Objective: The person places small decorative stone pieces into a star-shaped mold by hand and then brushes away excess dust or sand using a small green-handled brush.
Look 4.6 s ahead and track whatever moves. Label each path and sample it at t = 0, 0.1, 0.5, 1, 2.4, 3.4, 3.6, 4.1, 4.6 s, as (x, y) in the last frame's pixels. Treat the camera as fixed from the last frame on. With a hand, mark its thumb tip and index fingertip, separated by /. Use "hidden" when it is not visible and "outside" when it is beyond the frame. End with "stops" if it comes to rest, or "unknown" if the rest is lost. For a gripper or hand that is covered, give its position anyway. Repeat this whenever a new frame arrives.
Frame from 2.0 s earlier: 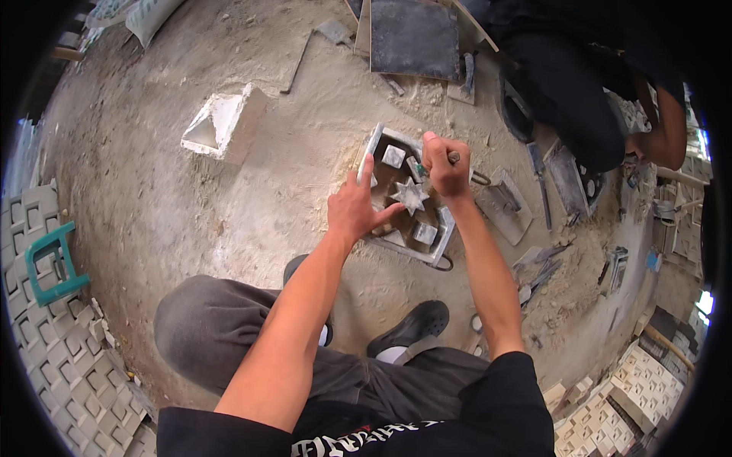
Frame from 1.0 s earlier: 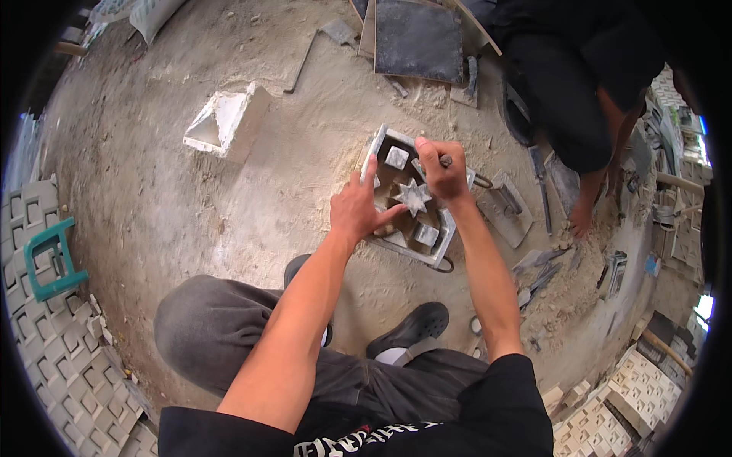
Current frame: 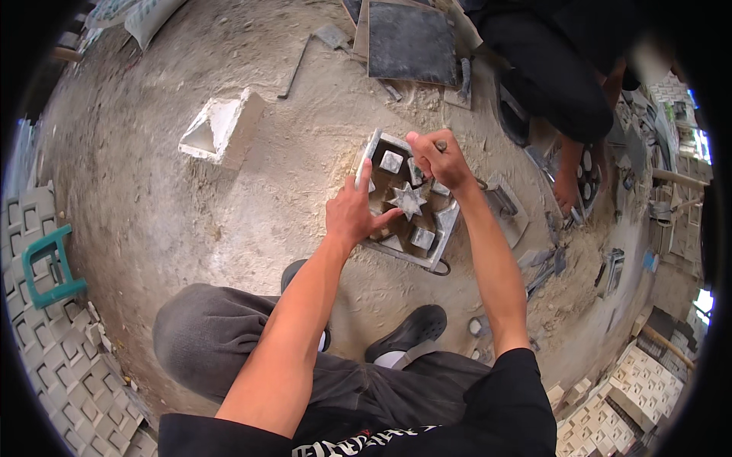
green-handled brush tool: (421, 167) (424, 166) (414, 166) (420, 171) (417, 171) (419, 166) (407, 171) (396, 174) (398, 180)
right hand: (414, 135)/(421, 163) (425, 127)/(430, 160) (417, 135)/(422, 162) (440, 142)/(438, 172) (434, 145)/(432, 173) (457, 143)/(450, 171) (464, 174)/(445, 187) (418, 143)/(426, 173) (410, 157)/(418, 180)

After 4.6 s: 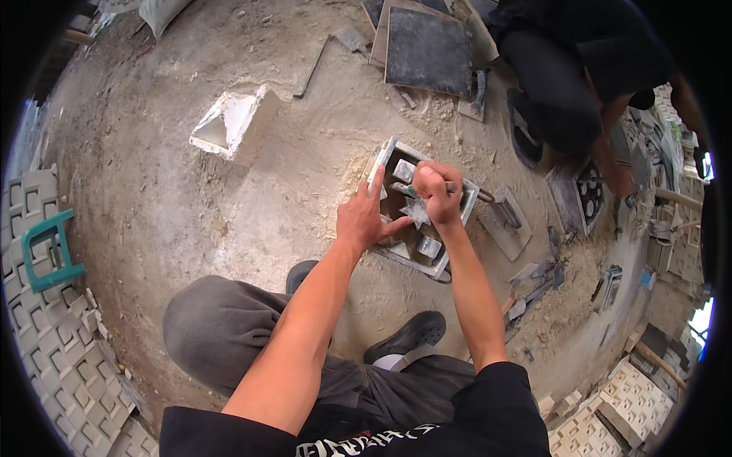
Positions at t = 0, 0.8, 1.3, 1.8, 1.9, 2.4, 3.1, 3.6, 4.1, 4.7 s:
green-handled brush tool: (412, 191) (434, 149) (415, 154) (418, 156) (410, 154) (417, 155) (422, 161) (422, 160) (412, 150) (417, 154)
left hand: (409, 225)/(379, 168) (407, 222)/(397, 174) (410, 222)/(401, 175) (408, 222)/(397, 175) (409, 220)/(399, 173) (409, 221)/(398, 175) (407, 224)/(397, 176) (407, 221)/(397, 174) (408, 222)/(398, 175) (410, 220)/(375, 167)
right hand: (425, 169)/(431, 192) (459, 116)/(454, 151) (432, 126)/(430, 152) (436, 123)/(435, 154) (419, 123)/(422, 150) (414, 125)/(422, 148) (433, 128)/(440, 158) (432, 127)/(436, 157) (405, 117)/(415, 144) (461, 116)/(441, 151)

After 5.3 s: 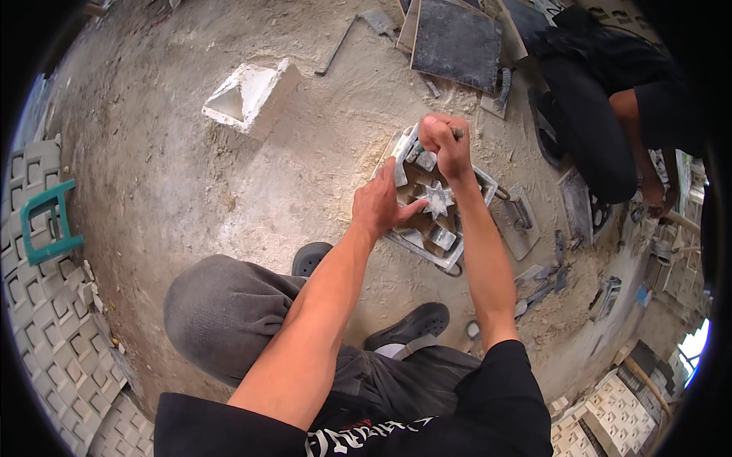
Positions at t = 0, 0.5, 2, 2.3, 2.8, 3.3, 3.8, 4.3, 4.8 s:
green-handled brush tool: (422, 146) (422, 146) (436, 153) (454, 146) (430, 149) (445, 169) (432, 167) (440, 157) (432, 167)
right hand: (433, 118)/(440, 144) (435, 98)/(437, 132) (448, 115)/(451, 151) (490, 97)/(484, 139) (431, 108)/(439, 144) (467, 155)/(455, 180) (440, 138)/(442, 166) (423, 130)/(427, 162) (451, 135)/(444, 170)

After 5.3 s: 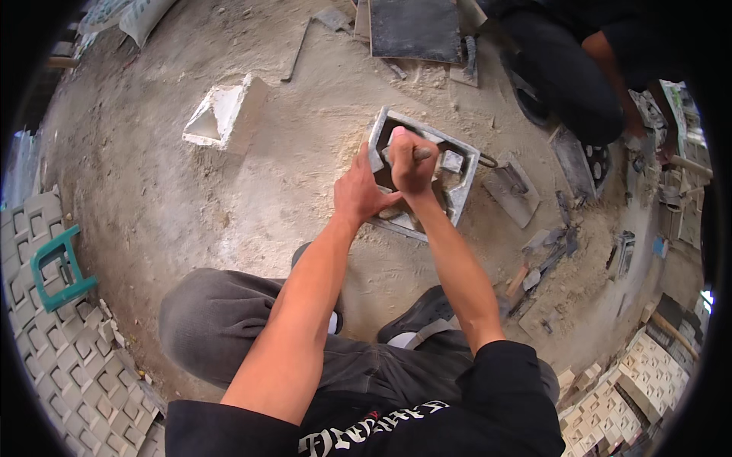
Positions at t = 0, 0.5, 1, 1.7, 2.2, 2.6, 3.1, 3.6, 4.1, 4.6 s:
green-handled brush tool: (412, 154) (438, 146) (447, 153) (439, 146) (436, 153) (430, 141) (430, 137) (424, 143) (431, 144) (428, 148)
left hand: (404, 196)/(362, 143) (409, 193)/(363, 139) (408, 193)/(394, 144) stops
right hand: (397, 127)/(395, 155) (495, 105)/(482, 148) (462, 115)/(462, 149) (449, 107)/(450, 143) (451, 121)/(447, 152) (445, 100)/(438, 130) (441, 97)/(439, 128) (433, 98)/(446, 129) (456, 115)/(461, 147) (444, 114)/(451, 145)

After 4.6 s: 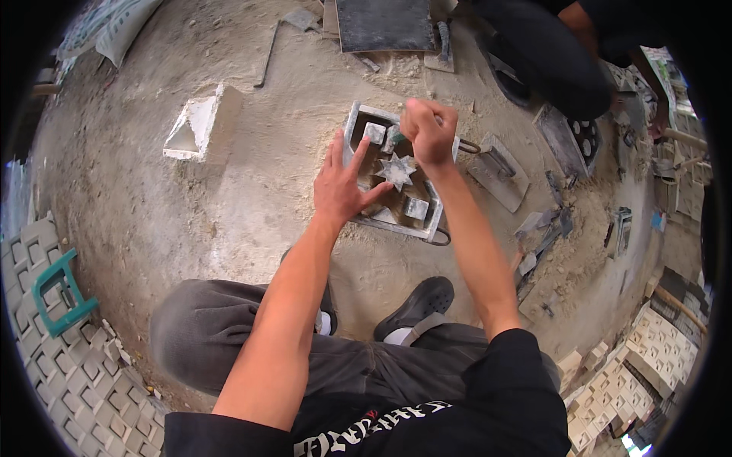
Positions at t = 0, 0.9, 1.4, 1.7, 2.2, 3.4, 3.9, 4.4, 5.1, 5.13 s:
green-handled brush tool: (398, 137) (442, 126) (418, 134) (418, 139) (429, 138) (483, 150) (424, 143) (433, 137) (411, 140) (409, 138)
left hand: (389, 186)/(370, 137) (387, 185)/(367, 136) (389, 184)/(369, 134) (391, 184)/(371, 134) (387, 186)/(367, 136) (408, 198)/(411, 147) (391, 182)/(366, 130) stops
right hand: (412, 100)/(422, 132) (504, 80)/(499, 132) (437, 89)/(449, 121) (440, 103)/(451, 135) (458, 103)/(460, 136) (554, 138)/(535, 168) (454, 112)/(455, 140) (472, 116)/(467, 146) (435, 110)/(434, 139) (440, 109)/(437, 139)

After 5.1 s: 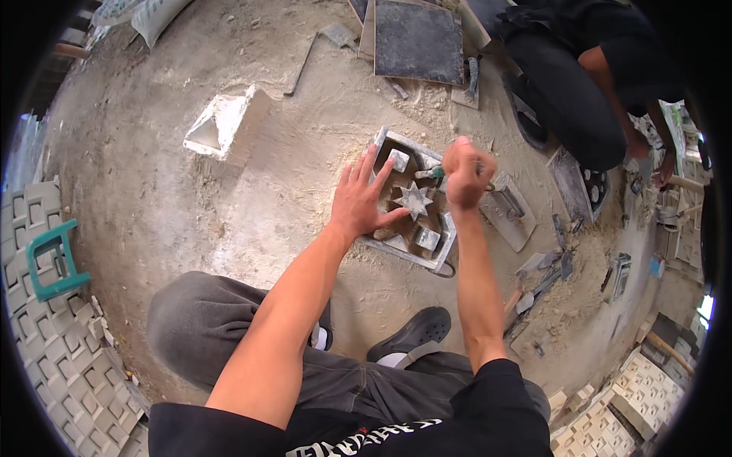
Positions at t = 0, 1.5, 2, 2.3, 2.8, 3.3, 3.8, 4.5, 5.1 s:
green-handled brush tool: (437, 171) (452, 179) (449, 180) (449, 178) (460, 178) (456, 173) (457, 174) (448, 177) (463, 175)
right hand: (471, 147)/(463, 176) (510, 144)/(496, 178) (490, 150)/(484, 178) (475, 145)/(476, 176) (490, 141)/(489, 174) (490, 137)/(487, 170) (482, 138)/(482, 171) (488, 141)/(480, 172) (502, 148)/(490, 180)

